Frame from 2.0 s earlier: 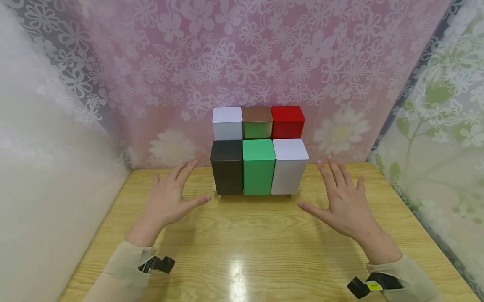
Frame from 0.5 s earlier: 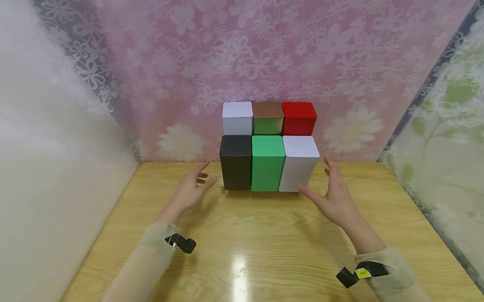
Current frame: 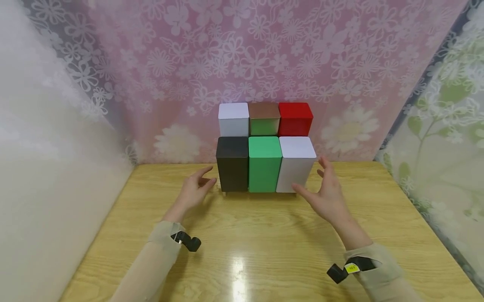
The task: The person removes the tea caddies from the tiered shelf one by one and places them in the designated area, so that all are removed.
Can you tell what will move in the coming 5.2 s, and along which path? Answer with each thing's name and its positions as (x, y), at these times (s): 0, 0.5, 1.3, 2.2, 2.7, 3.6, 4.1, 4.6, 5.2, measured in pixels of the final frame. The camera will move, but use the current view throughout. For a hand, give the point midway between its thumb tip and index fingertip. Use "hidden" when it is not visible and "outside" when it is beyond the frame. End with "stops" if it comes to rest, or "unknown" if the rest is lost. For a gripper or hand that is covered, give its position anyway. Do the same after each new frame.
white tea caddy: (296, 164) (296, 164) (296, 165) (298, 164) (299, 165) (318, 165) (341, 167) (356, 170) (365, 175)
right hand: (312, 170) (308, 170) (302, 170) (302, 170) (302, 169) (324, 169) (346, 172) (361, 174) (371, 179)

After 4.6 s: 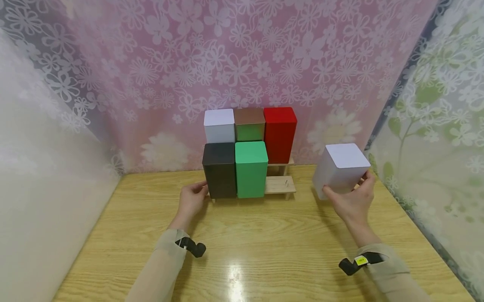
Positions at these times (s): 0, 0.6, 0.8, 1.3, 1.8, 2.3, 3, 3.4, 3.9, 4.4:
white tea caddy: (340, 171) (349, 176) (351, 176) (352, 172) (352, 165) (351, 160) stops
right hand: (346, 175) (356, 179) (358, 180) (359, 176) (358, 170) (357, 165) (358, 162) (358, 162) (367, 165) (361, 166)

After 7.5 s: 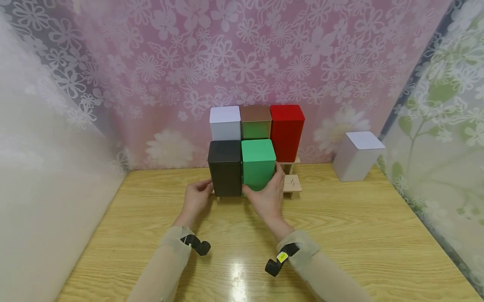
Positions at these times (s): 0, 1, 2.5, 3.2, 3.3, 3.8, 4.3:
green tea caddy: (259, 166) (276, 164) (369, 182) (373, 186) (374, 184) (374, 179) (374, 176)
right hand: (265, 172) (280, 169) (373, 186) (379, 190) (380, 189) (382, 184) (381, 181)

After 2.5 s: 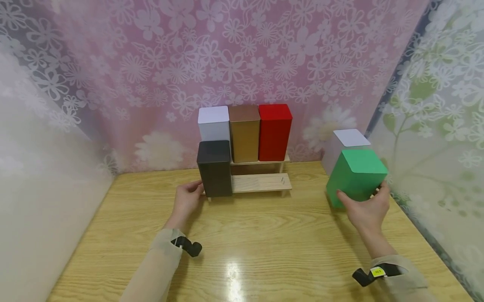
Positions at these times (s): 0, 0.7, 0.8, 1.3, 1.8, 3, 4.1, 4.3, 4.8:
right hand: (360, 182) (366, 186) (366, 185) (368, 180) (367, 177) (374, 175) (339, 176) (321, 177) (289, 172)

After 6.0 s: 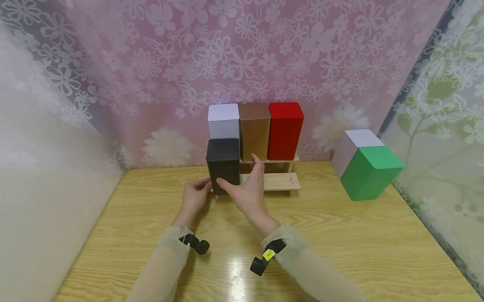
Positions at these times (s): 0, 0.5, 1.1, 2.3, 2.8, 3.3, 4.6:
black tea caddy: (224, 167) (224, 166) (226, 167) (277, 175) (324, 180) (369, 193) (394, 204)
right hand: (240, 165) (231, 165) (231, 166) (282, 178) (330, 186) (375, 198) (403, 207)

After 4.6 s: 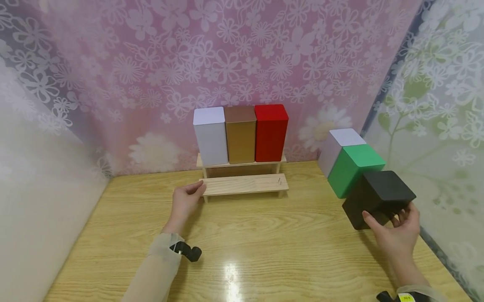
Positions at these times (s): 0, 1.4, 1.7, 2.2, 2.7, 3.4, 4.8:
right hand: (386, 203) (396, 194) (400, 192) (367, 185) (330, 173) (294, 153) (275, 139)

